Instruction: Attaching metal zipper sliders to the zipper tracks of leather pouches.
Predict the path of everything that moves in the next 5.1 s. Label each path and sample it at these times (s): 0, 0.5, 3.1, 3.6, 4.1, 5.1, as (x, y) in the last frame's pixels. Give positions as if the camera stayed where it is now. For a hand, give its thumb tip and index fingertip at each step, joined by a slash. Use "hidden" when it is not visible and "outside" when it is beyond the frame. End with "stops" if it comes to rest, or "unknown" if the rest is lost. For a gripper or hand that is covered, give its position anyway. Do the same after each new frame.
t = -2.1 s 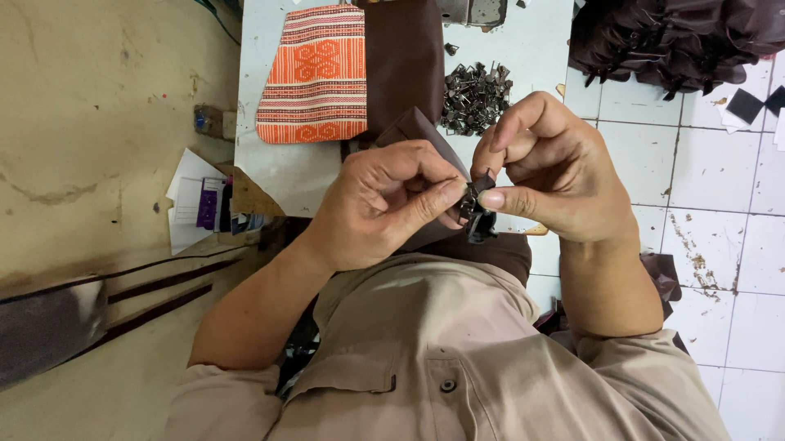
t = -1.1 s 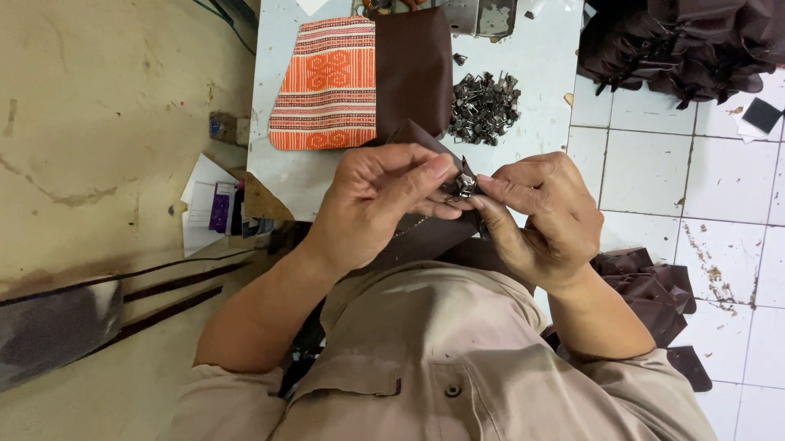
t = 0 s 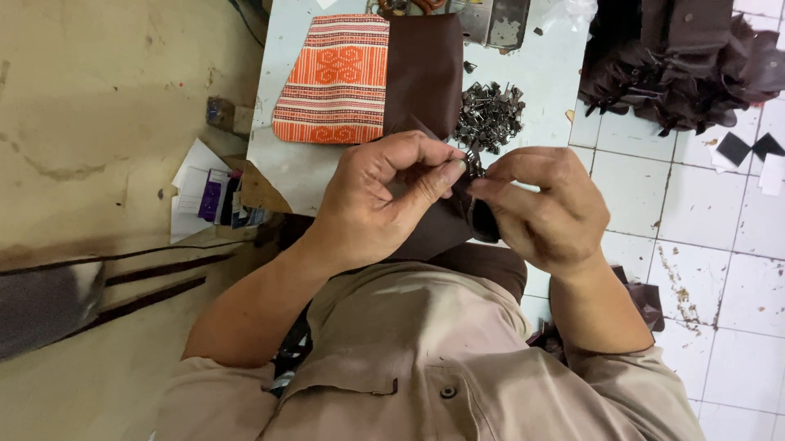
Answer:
dark brown leather zip pouch: (439, 211) (418, 196) (403, 148) (400, 162) (408, 179) (388, 179)
metal zipper slider: (475, 175) (450, 144) (432, 162) (433, 170) (446, 184) (426, 184)
left hand: (457, 171)/(461, 170) (431, 97)/(414, 138) unknown
right hand: (484, 189)/(480, 182) (457, 164)/(460, 159) (474, 160)/(457, 169) (462, 166)/(448, 172) (476, 184)/(459, 185) (433, 198)/(442, 196)

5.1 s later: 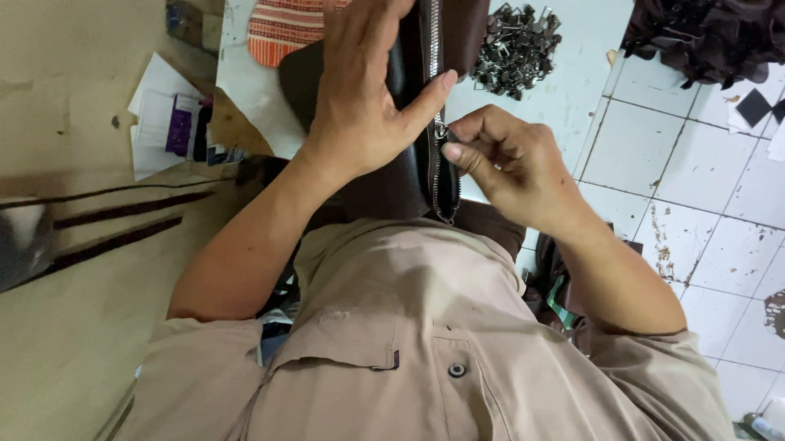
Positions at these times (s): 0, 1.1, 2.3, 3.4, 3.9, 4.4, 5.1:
dark brown leather zip pouch: (395, 123) (372, 97) (366, 87) (378, 106) (380, 87) (365, 91) (346, 102)
metal zipper slider: (442, 132) (429, 165) (413, 172) (396, 171) (393, 173) (400, 169) (390, 173)
left hand: (451, 77)/(416, 6) (430, 208)/(421, 181) (412, 119)/(392, 116) (381, 181)/(380, 184) (423, 106)/(389, 121) (383, 150)/(376, 157) (382, 187)/(381, 170)
right hand: (449, 150)/(460, 148) (446, 154)/(437, 158) (431, 162)/(427, 167) (412, 162)/(405, 168) (408, 168)/(408, 171) (418, 159)/(412, 159) (407, 157)/(396, 160)

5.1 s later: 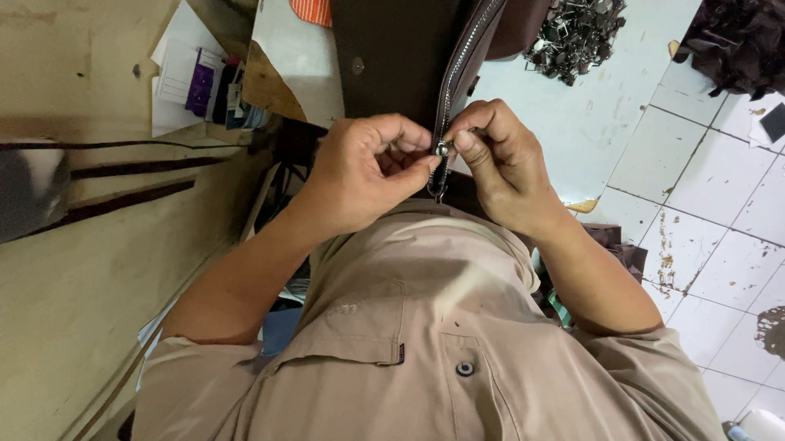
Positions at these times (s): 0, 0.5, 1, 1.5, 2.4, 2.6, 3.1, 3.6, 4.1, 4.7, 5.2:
dark brown leather zip pouch: (405, 67) (423, 56) (419, 55) (410, 53) (397, 56) (386, 60) (384, 56) (388, 60) (402, 57) (377, 69) (382, 70)
metal zipper slider: (442, 149) (451, 145) (457, 144) (463, 139) (467, 124) (460, 127) (464, 128) (468, 122) (472, 116) (441, 135) (446, 143)
left hand: (431, 164)/(431, 145) (475, 93)/(428, 114) (469, 90)/(420, 121) (464, 126)/(443, 144) (464, 133)/(450, 127) (453, 138)/(444, 131) (472, 88)/(443, 87) (469, 89)/(446, 88) (462, 107)/(451, 102) (439, 144)/(428, 139) (453, 93)/(432, 97)
right hand: (463, 133)/(450, 136) (471, 147)/(462, 151) (474, 169)/(481, 135) (473, 152)/(475, 137) (471, 142)/(477, 113) (463, 140)/(467, 115) (478, 131)/(472, 127) (505, 127)/(460, 116) (491, 119)/(477, 124) (473, 133)/(444, 133) (462, 146)/(465, 157)

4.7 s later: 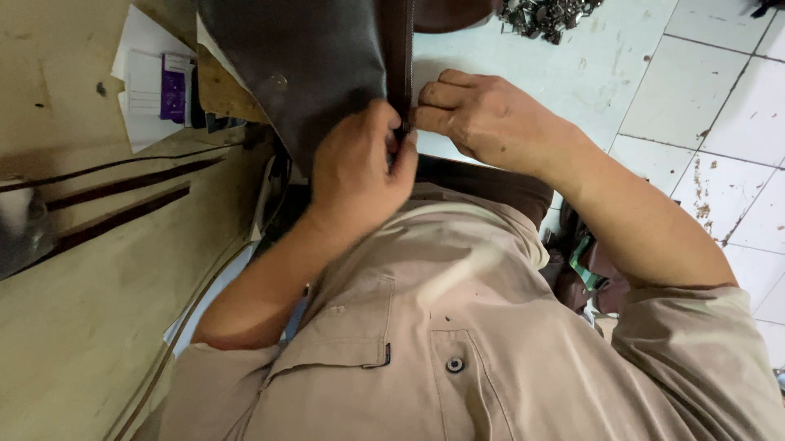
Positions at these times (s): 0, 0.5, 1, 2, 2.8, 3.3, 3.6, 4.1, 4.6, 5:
dark brown leather zip pouch: (325, 61) (338, 58) (338, 66) (306, 10) (371, 45) (373, 45) (371, 51) (361, 32) (323, 77) (322, 81)
metal zipper slider: (408, 124) (416, 131) (424, 138) (392, 95) (433, 118) (451, 106) (446, 124) (437, 119) (385, 145) (385, 157)
left hand: (407, 135)/(393, 131) (424, 70)/(401, 78) (420, 162)/(419, 146) (394, 145)/(372, 121) (430, 91)/(407, 97) (467, 59)/(436, 44) (461, 64)/(427, 58) (437, 147)/(428, 113) (388, 164)/(377, 153) (377, 166)/(385, 165)
right hand: (443, 118)/(411, 122) (433, 134)/(439, 144) (445, 126)/(437, 134) (427, 87)/(403, 87) (477, 112)/(443, 113) (463, 110)/(465, 108) (464, 115)/(462, 128) (464, 121)/(447, 118) (401, 146)/(410, 149) (405, 147)/(413, 160)

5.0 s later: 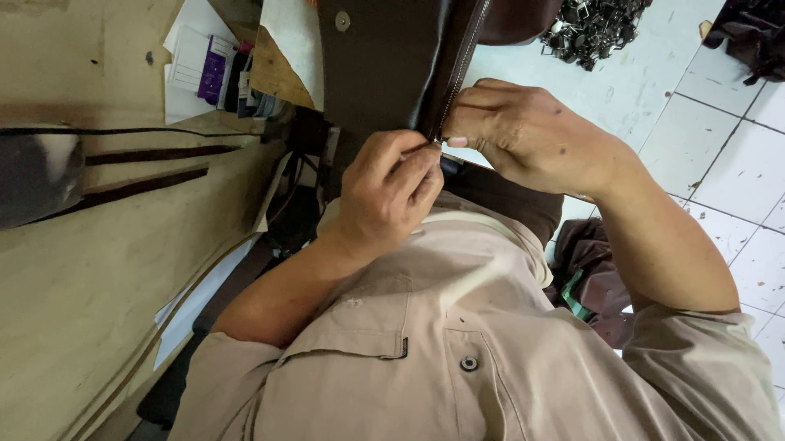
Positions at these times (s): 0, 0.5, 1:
dark brown leather zip pouch: (392, 64) (390, 54) (417, 25)
metal zipper slider: (438, 142) (458, 131) (477, 126)
left hand: (427, 151)/(436, 151) (476, 63)/(440, 76) (465, 34)/(434, 60)
right hand: (460, 133)/(462, 149) (485, 134)/(473, 147) (494, 138)/(491, 125)

